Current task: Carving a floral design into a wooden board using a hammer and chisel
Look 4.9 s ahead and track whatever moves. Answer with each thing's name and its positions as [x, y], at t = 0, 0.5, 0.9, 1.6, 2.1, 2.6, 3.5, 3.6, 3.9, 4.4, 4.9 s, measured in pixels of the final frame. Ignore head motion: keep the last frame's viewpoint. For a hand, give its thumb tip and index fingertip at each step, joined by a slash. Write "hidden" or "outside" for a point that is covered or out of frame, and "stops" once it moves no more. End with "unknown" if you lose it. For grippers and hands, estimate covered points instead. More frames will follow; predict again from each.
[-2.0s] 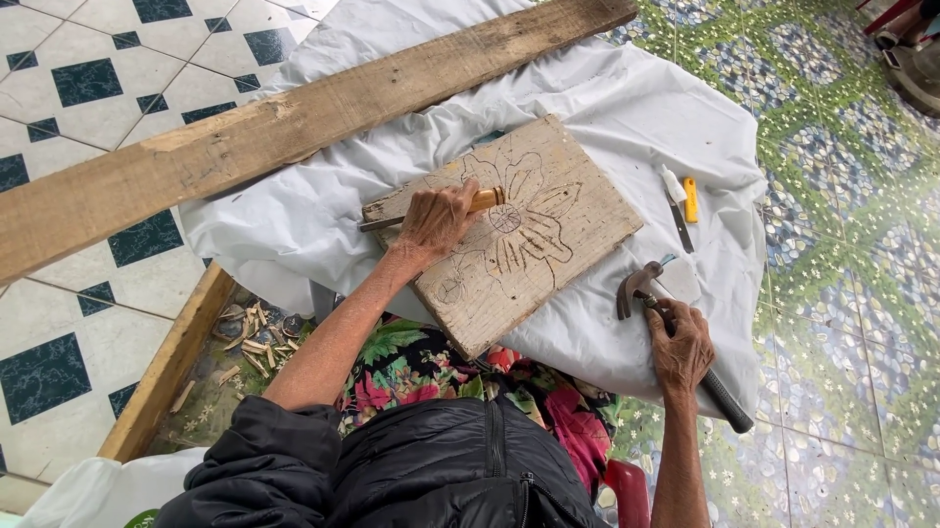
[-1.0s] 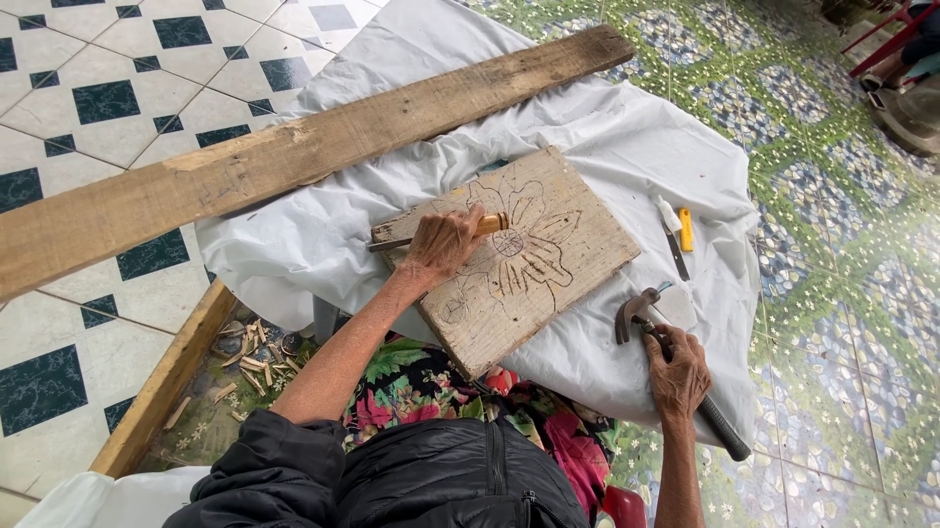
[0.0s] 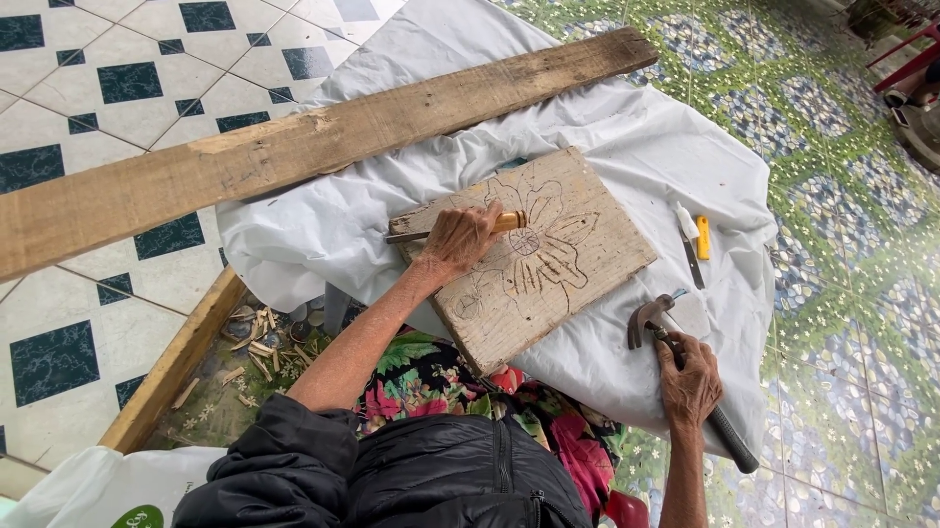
chisel with wooden handle: [458, 229] [459, 229] [461, 229] [463, 230] [461, 228] [467, 229] [454, 236] [447, 243] [381, 311] [401, 351] [413, 351]
left hand: [501, 237]/[494, 218] [503, 233]/[498, 207] [507, 232]/[496, 210] [514, 231]/[492, 221] [506, 235]/[496, 214] [513, 242]/[507, 222] [503, 250]/[494, 234] [497, 252]/[489, 237] [437, 308]/[415, 293] [451, 358]/[426, 339] [456, 345]/[430, 349]
right hand: [659, 342]/[671, 336] [662, 343]/[669, 336] [662, 342]/[671, 336] [663, 343]/[671, 336] [662, 343]/[671, 336] [660, 341]/[671, 334] [662, 344]/[674, 341] [664, 343]/[675, 342] [681, 327]/[691, 321] [629, 219]/[637, 230] [625, 203]/[638, 231]

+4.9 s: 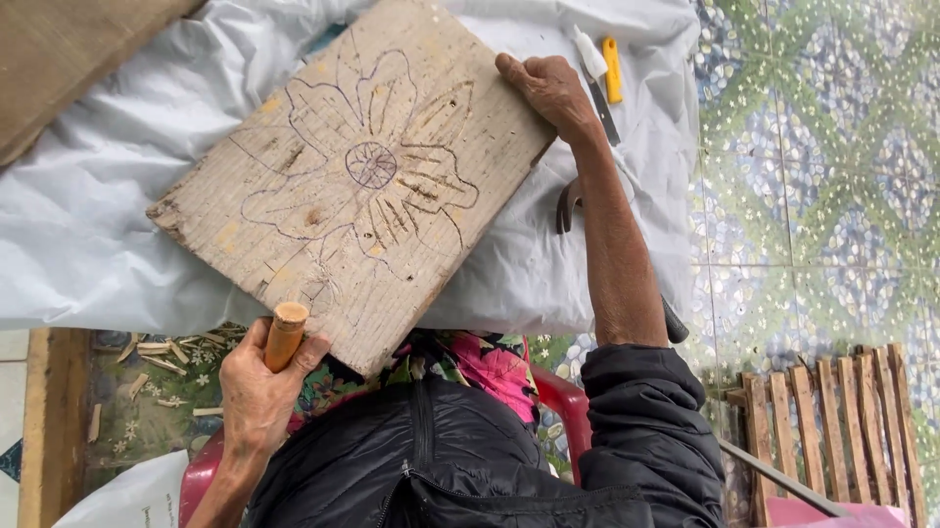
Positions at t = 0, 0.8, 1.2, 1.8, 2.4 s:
chisel with wooden handle: [272, 374] [55, 262] [95, 164] [99, 159] [488, 252]
wooden board with flower design: [358, 176] [332, 206] [356, 185] [344, 177] [331, 179]
left hand: [326, 342]/[296, 357] [144, 233]/[111, 254] [193, 166]/[149, 181] [219, 154]/[159, 129] [541, 239]/[546, 233]
right hand: [496, 63]/[523, 98] [511, 301]/[514, 287] [502, 319]/[513, 296] [495, 352]/[512, 308] [504, 346]/[510, 320]

